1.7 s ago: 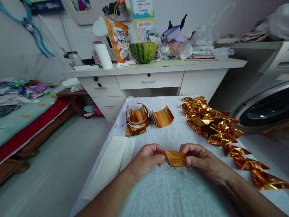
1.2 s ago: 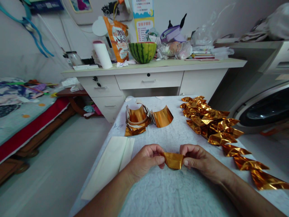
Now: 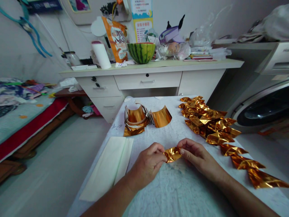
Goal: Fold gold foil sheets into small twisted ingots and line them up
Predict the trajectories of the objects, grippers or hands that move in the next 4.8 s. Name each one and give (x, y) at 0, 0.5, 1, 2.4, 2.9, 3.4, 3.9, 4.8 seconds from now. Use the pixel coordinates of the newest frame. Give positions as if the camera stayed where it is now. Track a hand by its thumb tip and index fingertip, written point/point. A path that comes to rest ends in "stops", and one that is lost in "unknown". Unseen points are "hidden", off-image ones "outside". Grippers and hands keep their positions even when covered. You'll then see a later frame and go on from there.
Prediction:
left hand: (161, 161)/(169, 164) (165, 158)/(166, 153) (161, 156)/(165, 155) (159, 153)/(163, 154) (163, 155)/(167, 159) (162, 153)/(164, 156) (164, 154)/(167, 158) (163, 154)/(166, 159)
right hand: (178, 150)/(179, 151) (176, 151)/(178, 154) (176, 155)/(177, 158) (175, 158)/(175, 162) (178, 153)/(177, 158) (178, 152)/(177, 154) stops

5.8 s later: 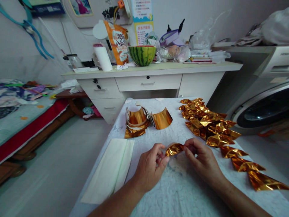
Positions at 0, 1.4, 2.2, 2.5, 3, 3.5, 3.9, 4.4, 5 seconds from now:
folded gold foil ingot: (174, 149) (217, 120) hidden hidden hidden hidden hidden hidden hidden
gold foil sheet: (162, 119) (162, 119) (162, 119) (162, 119) (162, 119) (163, 121) (165, 121) (170, 126) (171, 139)
left hand: (167, 157)/(167, 150) (164, 161)/(169, 154) (165, 161)/(170, 158) (164, 161)/(169, 161) (163, 162)/(168, 163) (164, 161)/(168, 163) (164, 162)/(168, 164) (163, 159)/(166, 162) (157, 144)/(155, 143)
right hand: (184, 148)/(184, 150) (222, 128)/(222, 128) (200, 137)/(196, 135) (180, 141)/(178, 144) (170, 120)/(173, 125) (174, 122)/(172, 125) (175, 123)/(176, 120) (182, 125)/(185, 129) (185, 135)/(186, 137)

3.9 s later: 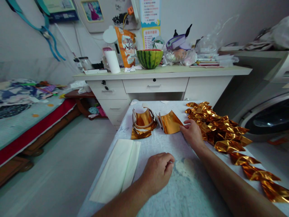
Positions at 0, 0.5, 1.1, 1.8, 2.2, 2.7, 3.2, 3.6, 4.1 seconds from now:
gold foil sheet: (172, 124) (177, 129) (178, 142) (178, 147) (179, 148) (184, 151) (177, 162) (177, 166) (178, 160)
left hand: (171, 165)/(175, 167) (170, 162)/(172, 165) (165, 147)/(162, 145) (160, 147)/(160, 144) (157, 147)/(159, 145) (160, 143)/(161, 140) (161, 152)/(163, 146) (171, 163)/(182, 161) (175, 161)/(175, 166)
right hand: (182, 126)/(182, 123) (190, 129)/(193, 133) (193, 139)/(193, 141) (196, 139)/(196, 138) (199, 140)/(198, 140) (203, 144)/(202, 143) (193, 162)/(192, 164) (194, 171)/(187, 169) (184, 154)/(187, 162)

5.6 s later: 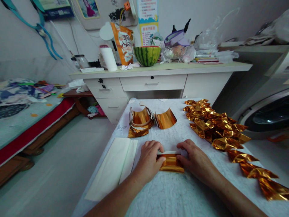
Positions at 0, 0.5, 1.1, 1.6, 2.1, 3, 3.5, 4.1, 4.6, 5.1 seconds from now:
left hand: (161, 157)/(162, 154) (165, 156)/(165, 153) (165, 152)/(163, 154) (165, 152)/(163, 156) (165, 152)/(164, 156) (165, 152)/(164, 156) (165, 152)/(164, 156) (163, 152)/(165, 157) (162, 153)/(162, 156) (163, 155)/(167, 160)
right hand: (180, 155)/(177, 150) (177, 158)/(178, 153) (180, 152)/(182, 155) (181, 150)/(183, 155) (181, 151)/(183, 156) (181, 150)/(183, 156) (181, 150)/(183, 155) (179, 149)/(180, 156) stops

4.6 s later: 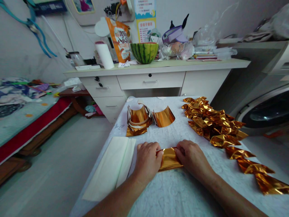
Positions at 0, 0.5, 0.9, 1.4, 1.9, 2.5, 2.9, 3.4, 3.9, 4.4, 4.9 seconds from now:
left hand: (161, 152)/(160, 155) (162, 153)/(165, 158) (164, 160)/(166, 158) (166, 166)/(166, 157) (160, 170)/(166, 158) (161, 163)/(164, 149) (165, 174)/(163, 147) (165, 174)/(163, 144) (165, 174)/(163, 144) (165, 173)/(163, 141) (164, 165)/(165, 153)
right hand: (176, 148)/(177, 153) (176, 148)/(177, 153) (178, 149)/(176, 148) (173, 156)/(172, 156) (166, 167)/(171, 156) (166, 166)/(172, 155) (169, 166)/(172, 151) (175, 164)/(177, 143) (185, 162)/(181, 141) (187, 160)/(184, 158) (174, 161)/(170, 159)

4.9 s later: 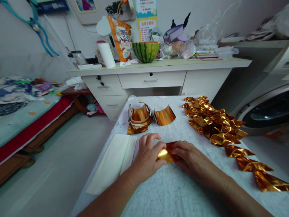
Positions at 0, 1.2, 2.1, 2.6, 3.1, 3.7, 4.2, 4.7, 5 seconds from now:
gold foil sheet: (168, 153) (171, 147) (170, 144) (169, 139) (169, 148) stops
left hand: (165, 162)/(165, 150) (168, 155)/(166, 159) (165, 150)/(170, 151) (162, 147)/(167, 143) (164, 157)/(165, 161) (164, 155)/(165, 159) (162, 153)/(163, 158) (161, 153)/(161, 157) (160, 153)/(160, 157)
right hand: (175, 158)/(170, 156) (173, 155)/(175, 159) (181, 147)/(178, 148) (180, 148)/(176, 142) (177, 154)/(176, 158) (178, 153)/(178, 157) (179, 149)/(182, 155) stops

